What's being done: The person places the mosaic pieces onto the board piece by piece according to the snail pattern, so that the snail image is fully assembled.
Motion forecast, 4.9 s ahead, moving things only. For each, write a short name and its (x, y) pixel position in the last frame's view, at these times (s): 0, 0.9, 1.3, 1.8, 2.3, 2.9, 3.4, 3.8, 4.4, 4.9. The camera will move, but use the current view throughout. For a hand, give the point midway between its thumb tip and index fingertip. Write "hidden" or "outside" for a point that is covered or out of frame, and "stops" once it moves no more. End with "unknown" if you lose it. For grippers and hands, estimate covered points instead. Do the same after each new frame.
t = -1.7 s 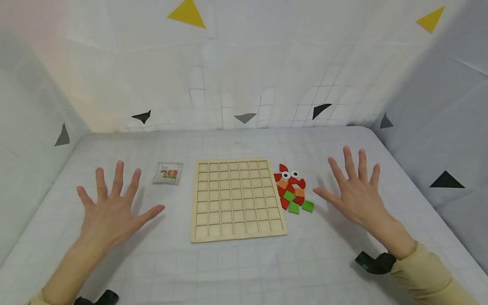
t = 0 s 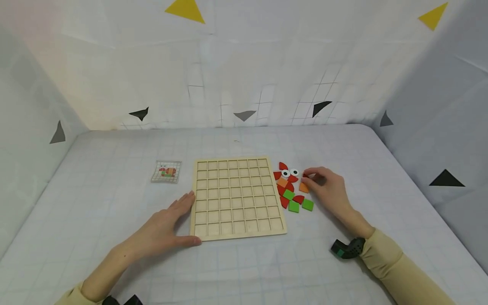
red quarter-circle tile: (306, 175) (299, 173) (278, 176) (260, 177) (257, 178) stops
right hand: (309, 177) (302, 174) (282, 178) (262, 179) (260, 180) (261, 181) (261, 181) (262, 180) (306, 177) (313, 189)

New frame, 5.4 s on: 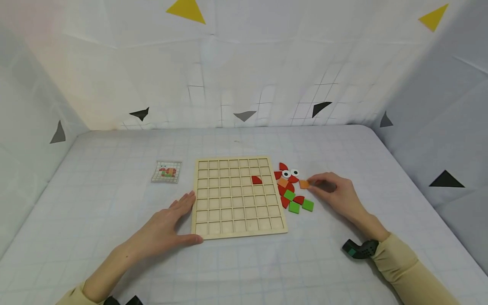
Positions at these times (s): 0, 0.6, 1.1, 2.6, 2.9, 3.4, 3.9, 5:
orange square tile: (303, 184) (303, 184) (292, 183) (247, 180) stops
right hand: (315, 185) (315, 186) (303, 184) (256, 180) (255, 180) (254, 180) (254, 180) (300, 181)

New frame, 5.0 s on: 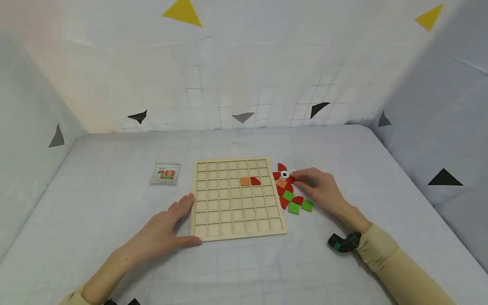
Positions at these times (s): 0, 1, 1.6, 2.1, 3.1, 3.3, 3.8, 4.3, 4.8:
red quarter-circle tile: (291, 180) (291, 180) (293, 181) (291, 182) (246, 180) (240, 181) (234, 181) stops
right hand: (299, 181) (299, 182) (301, 180) (298, 183) (253, 180) (246, 181) (240, 182) stops

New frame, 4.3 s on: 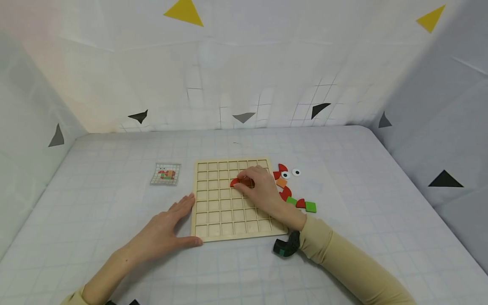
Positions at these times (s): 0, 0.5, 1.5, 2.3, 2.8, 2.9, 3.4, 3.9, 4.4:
red quarter-circle tile: (287, 191) (287, 191) (287, 191) (287, 190) (288, 186) (288, 186) (288, 185) (289, 184) (264, 188)
right hand: (241, 182) (240, 182) (293, 185) (292, 191) (292, 188) (292, 188) (291, 187) (293, 186) (267, 190)

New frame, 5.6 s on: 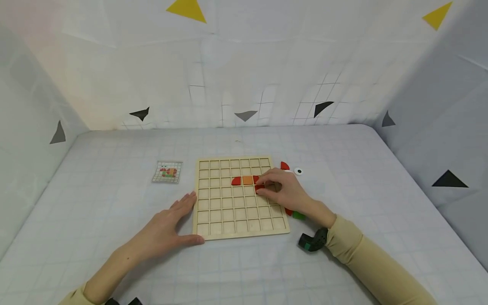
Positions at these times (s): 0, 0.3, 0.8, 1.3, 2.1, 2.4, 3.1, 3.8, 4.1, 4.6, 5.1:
orange square tile: (282, 179) (282, 179) (282, 179) (283, 179) (282, 181) (282, 181) (264, 180) (249, 186) stops
right hand: (262, 189) (264, 185) (293, 177) (291, 180) (290, 182) (290, 183) (271, 182) (256, 187) (256, 189) (256, 189) (257, 184)

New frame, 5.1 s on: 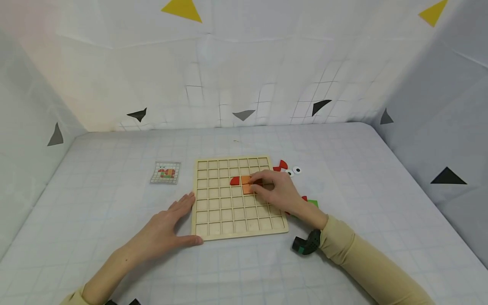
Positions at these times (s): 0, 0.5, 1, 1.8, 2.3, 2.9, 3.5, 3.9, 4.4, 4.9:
red quarter-circle tile: (277, 169) (277, 169) (277, 169) (279, 174) (281, 176) (281, 177) (278, 176) (257, 183) (239, 188) (236, 189)
right hand: (256, 184) (288, 159) (293, 168) (287, 175) (287, 177) (286, 178) (286, 178) (264, 184) (245, 189) (241, 191)

